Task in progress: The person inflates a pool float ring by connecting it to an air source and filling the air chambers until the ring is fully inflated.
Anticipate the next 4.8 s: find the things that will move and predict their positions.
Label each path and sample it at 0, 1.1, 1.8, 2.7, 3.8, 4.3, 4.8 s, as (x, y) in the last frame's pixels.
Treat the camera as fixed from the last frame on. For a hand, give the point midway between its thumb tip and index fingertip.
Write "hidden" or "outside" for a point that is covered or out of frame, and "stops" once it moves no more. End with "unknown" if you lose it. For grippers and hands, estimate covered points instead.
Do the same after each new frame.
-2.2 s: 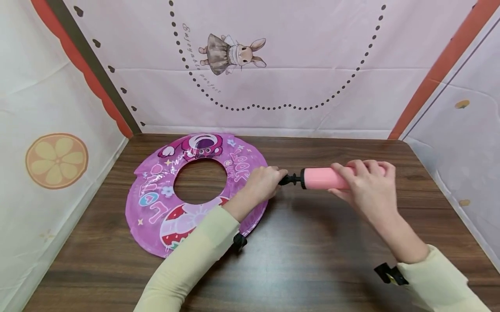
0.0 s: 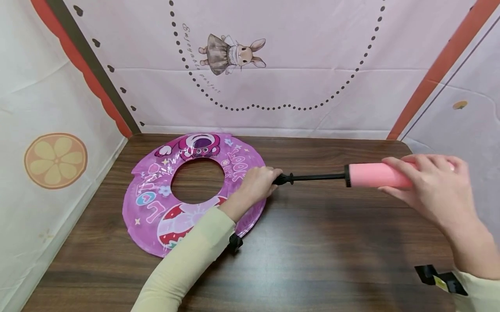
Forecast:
pink hand air pump: (367, 175) (377, 175) (316, 178) (327, 180) (336, 179) (316, 178) (365, 177)

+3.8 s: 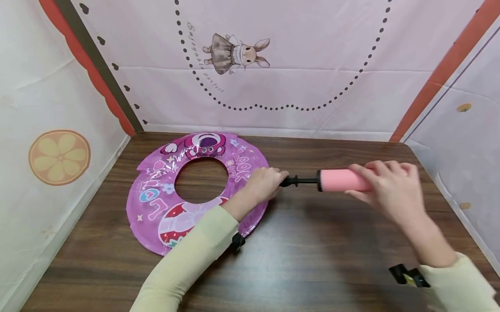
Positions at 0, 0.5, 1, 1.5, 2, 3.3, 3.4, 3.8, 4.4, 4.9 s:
pink hand air pump: (339, 180) (318, 178) (368, 178) (314, 179) (344, 178) (371, 177) (367, 177) (316, 178) (371, 179) (321, 179)
right hand: (351, 178) (326, 175) (381, 178) (321, 177) (357, 176) (378, 176) unknown

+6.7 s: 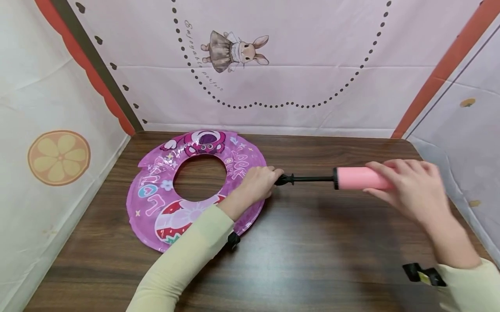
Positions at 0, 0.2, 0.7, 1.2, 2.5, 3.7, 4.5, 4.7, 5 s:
pink hand air pump: (355, 179) (374, 177) (315, 178) (359, 178) (379, 179) (361, 181) (319, 180) (332, 180) (371, 180)
right hand: (367, 177) (381, 178) (321, 175) (368, 177) (387, 181) (372, 180) (325, 177) (339, 178) (379, 181)

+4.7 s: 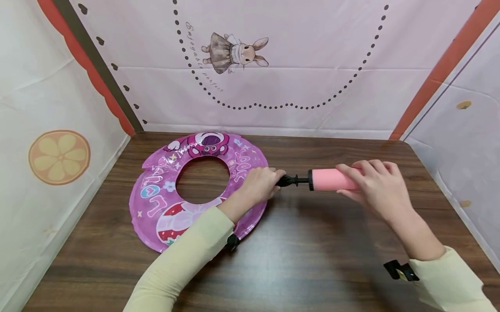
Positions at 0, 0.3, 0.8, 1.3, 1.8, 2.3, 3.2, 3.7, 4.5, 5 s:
pink hand air pump: (330, 179) (370, 180) (323, 181) (330, 180) (359, 179) (314, 179) (332, 180) (319, 178) (329, 179) (318, 178)
right hand: (337, 178) (377, 181) (329, 178) (336, 179) (365, 178) (317, 176) (339, 179) (324, 176) (336, 177) (322, 177)

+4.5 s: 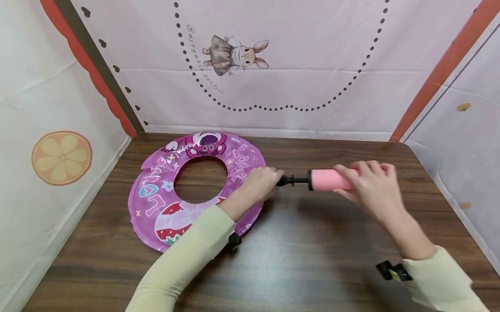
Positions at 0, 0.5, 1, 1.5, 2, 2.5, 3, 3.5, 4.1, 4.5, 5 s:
pink hand air pump: (329, 179) (318, 178) (368, 178) (310, 179) (339, 178) (328, 178) (317, 177) (365, 180) (313, 179) (357, 182) (330, 182)
right hand: (336, 177) (321, 177) (372, 179) (314, 178) (345, 178) (334, 176) (320, 176) (368, 181) (317, 177) (361, 183) (333, 181)

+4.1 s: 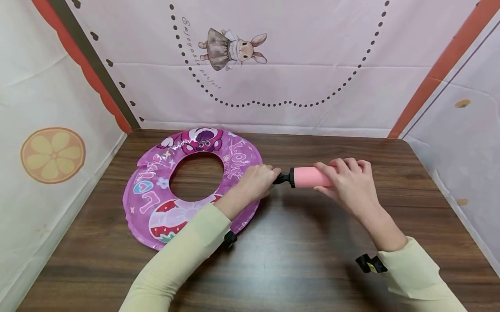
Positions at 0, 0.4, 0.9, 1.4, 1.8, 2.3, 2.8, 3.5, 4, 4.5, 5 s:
pink hand air pump: (312, 177) (356, 179) (328, 180) (325, 178) (372, 183) (316, 177) (329, 177) (324, 175) (324, 177) (369, 177) (313, 175)
right hand: (315, 175) (360, 180) (331, 178) (329, 179) (375, 185) (318, 176) (333, 176) (328, 175) (327, 177) (370, 178) (316, 173)

